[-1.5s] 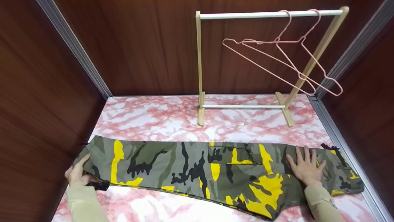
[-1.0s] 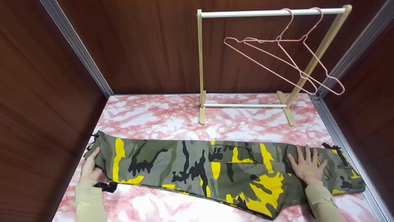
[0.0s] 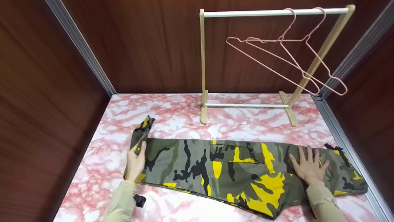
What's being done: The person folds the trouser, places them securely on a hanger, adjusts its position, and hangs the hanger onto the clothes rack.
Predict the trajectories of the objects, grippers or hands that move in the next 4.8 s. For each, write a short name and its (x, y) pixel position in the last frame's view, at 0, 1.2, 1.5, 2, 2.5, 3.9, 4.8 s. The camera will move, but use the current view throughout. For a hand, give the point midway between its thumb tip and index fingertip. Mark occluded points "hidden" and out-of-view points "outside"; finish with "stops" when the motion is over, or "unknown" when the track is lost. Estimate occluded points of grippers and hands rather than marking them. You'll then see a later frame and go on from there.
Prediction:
green and yellow camouflage trousers: (243, 171) (249, 171) (250, 172) (252, 172) stops
left hand: (148, 140) (187, 147) (192, 149) (202, 151) (208, 159) (216, 176) (212, 139)

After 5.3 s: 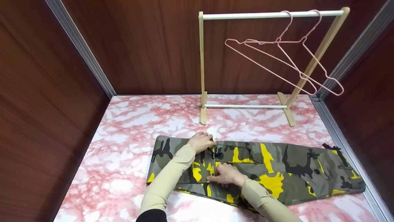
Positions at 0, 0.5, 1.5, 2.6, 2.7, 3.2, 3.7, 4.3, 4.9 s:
left hand: (215, 142) (216, 142) (217, 138) (168, 135) (167, 135) (168, 135) (165, 137) (164, 134) (167, 137)
right hand: (216, 179) (216, 180) (218, 181) (217, 181) (217, 181) (218, 168) (215, 147) stops

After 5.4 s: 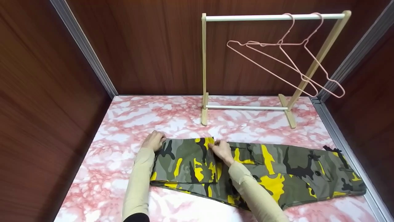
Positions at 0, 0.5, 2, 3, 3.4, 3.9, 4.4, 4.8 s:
green and yellow camouflage trousers: (256, 171) (256, 172) (247, 174) (258, 175) stops
left hand: (168, 138) (169, 137) (185, 140) (197, 141) (198, 141) (202, 140) (201, 139) (197, 139)
right hand: (214, 144) (210, 140) (244, 144) (270, 145) (273, 148) (275, 149) (277, 149) (272, 145)

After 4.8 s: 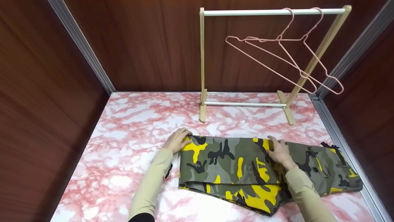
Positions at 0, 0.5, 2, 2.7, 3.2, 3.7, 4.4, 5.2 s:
green and yellow camouflage trousers: (257, 171) (257, 171) (257, 171) (257, 171) (257, 171) (257, 172) (257, 171) (236, 171)
left hand: (196, 136) (191, 135) (193, 134) (199, 136) (206, 170) (203, 172) (195, 172) (169, 167)
right hand: (270, 142) (269, 143) (271, 143) (271, 143) (272, 143) (273, 144) (275, 150) (253, 151)

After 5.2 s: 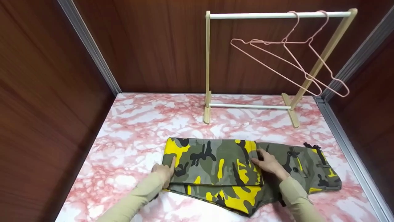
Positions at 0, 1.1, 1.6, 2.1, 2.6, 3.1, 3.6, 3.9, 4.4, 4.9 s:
left hand: (174, 168) (181, 138) (180, 139) (180, 138) (182, 137) (182, 137) (182, 138) (181, 138) (183, 137) (187, 139)
right hand: (257, 153) (254, 142) (252, 141) (253, 143) (256, 140) (254, 140) (256, 137) (253, 142) (253, 142) (265, 140)

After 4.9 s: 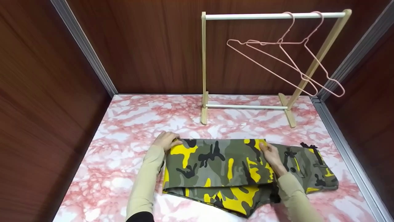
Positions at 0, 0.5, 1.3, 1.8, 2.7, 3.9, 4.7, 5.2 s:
green and yellow camouflage trousers: (239, 173) (242, 172) (245, 174) (245, 173) (246, 173) (231, 172) stops
left hand: (184, 140) (188, 141) (193, 141) (196, 139) (203, 173) (175, 166) (176, 170) (183, 168)
right hand: (263, 140) (275, 141) (286, 146) (290, 148) (291, 148) (278, 148) (289, 147) (289, 146)

